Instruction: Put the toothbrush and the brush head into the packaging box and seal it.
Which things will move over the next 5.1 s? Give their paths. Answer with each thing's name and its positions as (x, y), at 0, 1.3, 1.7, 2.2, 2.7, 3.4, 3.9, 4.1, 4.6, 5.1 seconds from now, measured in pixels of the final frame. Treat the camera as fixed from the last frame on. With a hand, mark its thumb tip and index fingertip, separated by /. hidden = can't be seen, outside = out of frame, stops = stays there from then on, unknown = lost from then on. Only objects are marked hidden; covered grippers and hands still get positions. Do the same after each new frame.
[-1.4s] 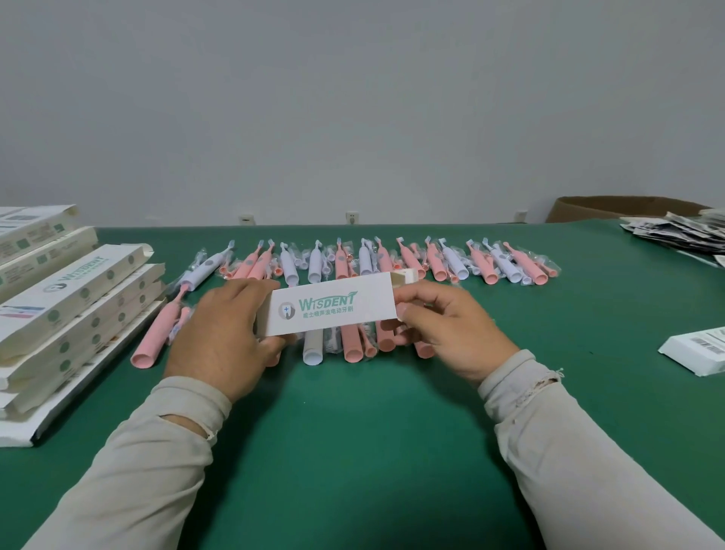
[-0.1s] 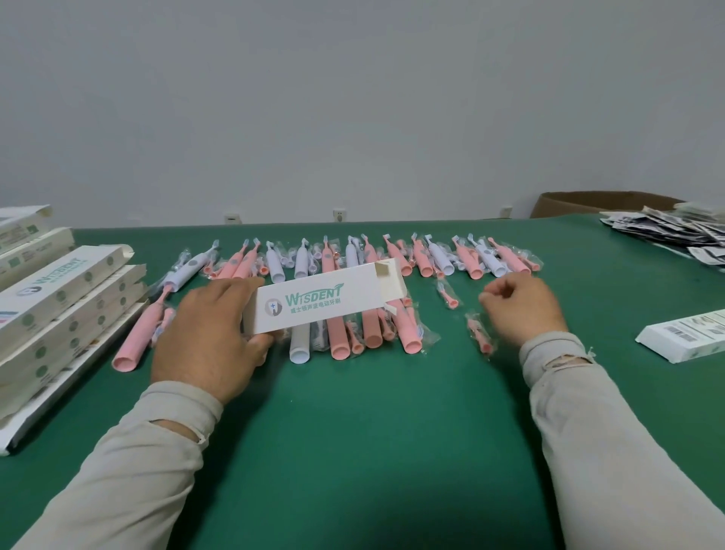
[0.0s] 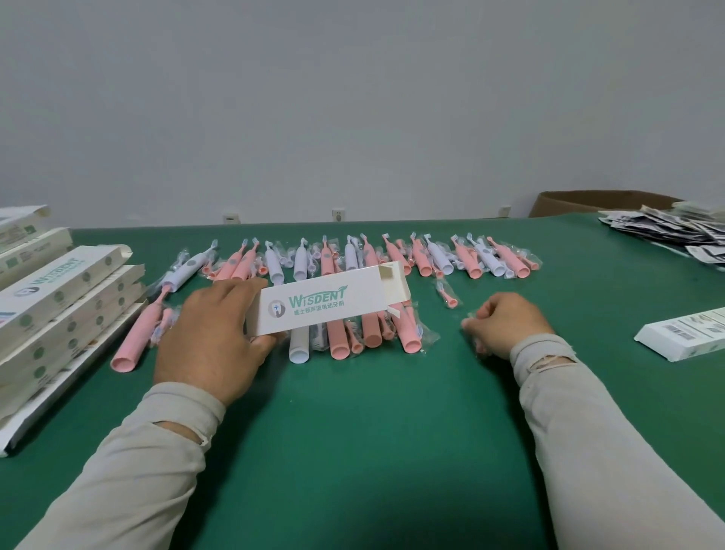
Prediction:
white Wisdent toothbrush box: (312, 303) (315, 309) (320, 310) (324, 311) (301, 299) (308, 304) (316, 305) stops
wrapped pink brush head: (478, 338) (420, 265) (417, 262) hidden hidden hidden hidden hidden hidden hidden
wrapped pink brush head: (446, 293) (446, 293) (446, 293) (446, 293) (443, 289) (428, 267) (421, 262) (414, 261) hidden hidden
left hand: (279, 326)/(262, 278) (296, 337)/(283, 288) (305, 342)/(290, 289) (305, 341)/(293, 288) (286, 325)/(269, 284) (290, 329)/(274, 286) (296, 331)/(279, 283) stops
right hand: (468, 325)/(476, 326) (429, 258)/(437, 251) (414, 263)/(434, 254) (408, 258)/(368, 272) (446, 306)/(436, 309) (430, 260)/(436, 240) (420, 256)/(446, 244) (407, 261)/(425, 255) (414, 286)/(395, 254) (403, 281)/(388, 259)

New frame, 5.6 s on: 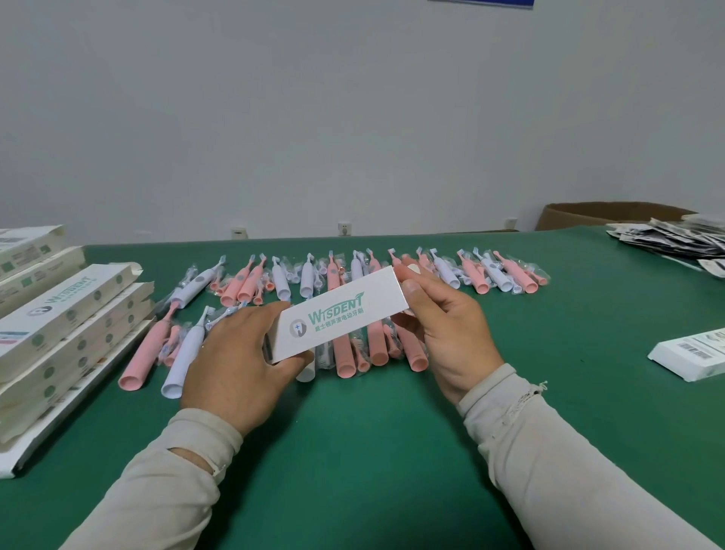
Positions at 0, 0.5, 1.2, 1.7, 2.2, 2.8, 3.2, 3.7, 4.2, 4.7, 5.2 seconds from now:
white Wisdent toothbrush box: (322, 319) (322, 318) (320, 317) (320, 316) (396, 310) outside outside outside hidden hidden hidden
white Wisdent toothbrush box: (52, 308) (52, 308) (52, 308) (52, 308) (52, 308) (52, 308) (52, 308) (52, 308) (7, 332) (49, 326) (316, 283)
left hand: (305, 350)/(289, 302) (308, 352)/(292, 303) (304, 348)/(289, 304) (311, 351)/(288, 301) (355, 349)/(332, 297) (540, 390)/(522, 347) (564, 393)/(550, 358) (441, 383)/(438, 367) (24, 380)/outside (26, 362)/(9, 351) (296, 332)/(289, 323)
right hand: (400, 285)/(389, 270) (401, 281)/(384, 269) (403, 284)/(403, 274) (397, 288)/(391, 273) (385, 315)/(380, 327) (714, 340)/outside outside (466, 319)/(461, 325) (267, 364)/(256, 376) (268, 365)/(262, 372) (293, 276)/(267, 286)

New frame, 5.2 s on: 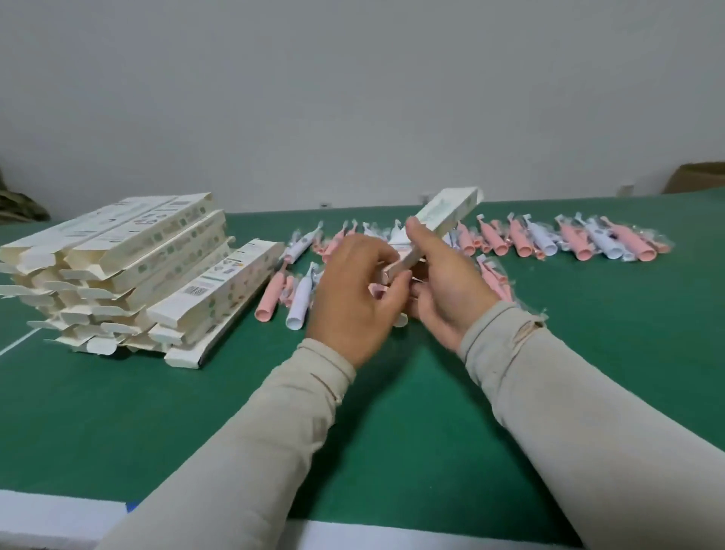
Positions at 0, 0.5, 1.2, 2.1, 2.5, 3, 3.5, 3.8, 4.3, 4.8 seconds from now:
white Wisdent toothbrush box: (421, 232) (378, 264) (333, 266) (337, 276) (333, 282) (340, 280) (346, 262) (388, 257) (391, 273) (387, 278)
left hand: (404, 273)/(399, 264) (393, 247)/(418, 270) (354, 237)/(372, 245) (354, 245)/(390, 263) (339, 244)/(381, 265) (348, 242)/(384, 254) (366, 241)/(387, 244) (394, 295)/(369, 266) (398, 300)/(367, 259) (384, 301)/(363, 257)
right hand: (401, 226)/(379, 235) (390, 273)/(374, 302) (399, 284)/(394, 303) (382, 306)/(396, 309) (384, 310)/(379, 294) (390, 299)/(384, 289) (392, 300)/(407, 294) (436, 249)/(436, 252) (458, 242)/(433, 255) (460, 253)/(457, 257)

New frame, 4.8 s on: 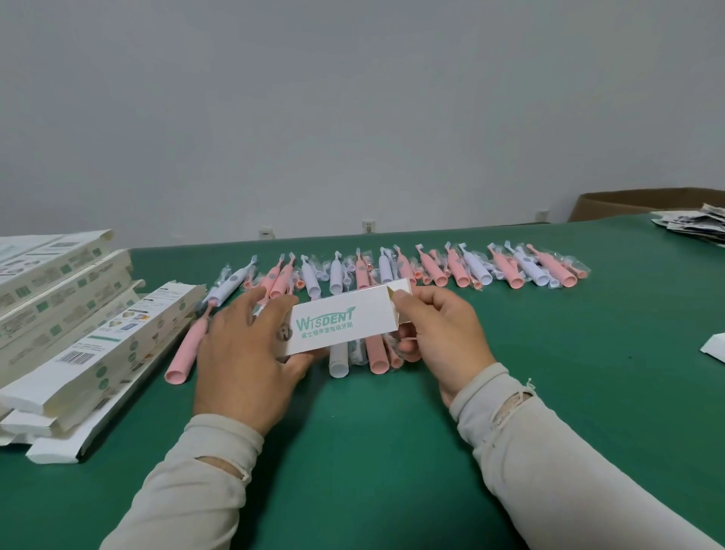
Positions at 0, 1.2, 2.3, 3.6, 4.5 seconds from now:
white Wisdent toothbrush box: (317, 327) (324, 313) (314, 312) (318, 318) (315, 318)
pink electric toothbrush: hidden hidden (475, 338) (466, 278) (415, 292)
left hand: (316, 350)/(290, 301) (332, 344)/(312, 289) (316, 331)/(285, 290) (317, 342)/(293, 293) (315, 343)/(292, 294)
right hand: (395, 293)/(393, 298) (403, 313)/(386, 264) (470, 336)/(479, 333) (439, 296)/(437, 281) (451, 280)/(460, 269)

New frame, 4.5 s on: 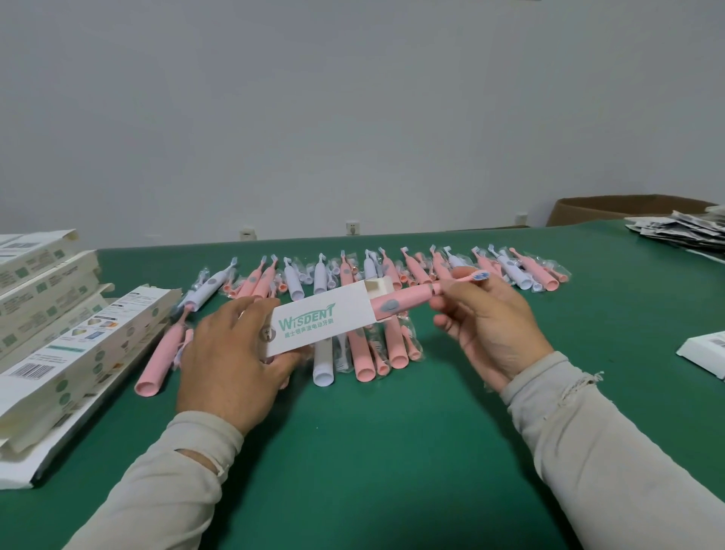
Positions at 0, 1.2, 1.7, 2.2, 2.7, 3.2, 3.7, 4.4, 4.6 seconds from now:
white Wisdent toothbrush box: (298, 325) (303, 327) (307, 325) (310, 329) stops
pink electric toothbrush: (402, 299) (385, 313) (391, 311) (392, 320) hidden hidden hidden hidden hidden
left hand: (298, 352)/(274, 301) (305, 351)/(278, 300) (290, 356)/(271, 302) (301, 354)/(279, 306) (300, 354)/(278, 303) (296, 352)/(277, 301) (293, 356)/(280, 304) (301, 359)/(289, 304) (307, 354)/(289, 306)
right hand: (439, 286)/(448, 275) (391, 322)/(385, 303) (387, 326)/(389, 307) (398, 318)/(386, 308) (398, 313)/(386, 308) (398, 317)/(387, 314) (396, 321)/(393, 334) (393, 327)/(387, 335) (405, 327)/(391, 310)

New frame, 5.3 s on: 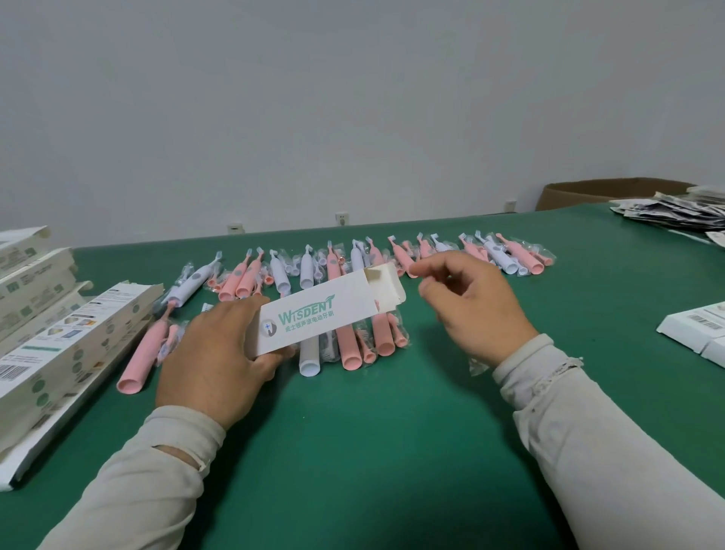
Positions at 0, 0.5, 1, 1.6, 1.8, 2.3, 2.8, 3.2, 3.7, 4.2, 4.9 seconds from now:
white Wisdent toothbrush box: (294, 319) (296, 320) (296, 320) (298, 325) stops
wrapped pink brush head: hidden (472, 342) (407, 272) (390, 298) (393, 306) (395, 288) (393, 298) hidden hidden hidden hidden
wrapped pink brush head: hidden (462, 302) (462, 302) (462, 302) (462, 302) (462, 302) (462, 302) (462, 302) (462, 302) (457, 312) (421, 282)
right hand: (421, 280)/(407, 270) (463, 345)/(478, 329) (409, 283)/(397, 268) (399, 306)/(390, 297) (395, 306)/(383, 302) (410, 289)/(399, 273) (401, 295)/(409, 295) (403, 306)/(411, 301) (481, 263)/(475, 268) (471, 315)/(460, 310) (434, 265)/(436, 257)

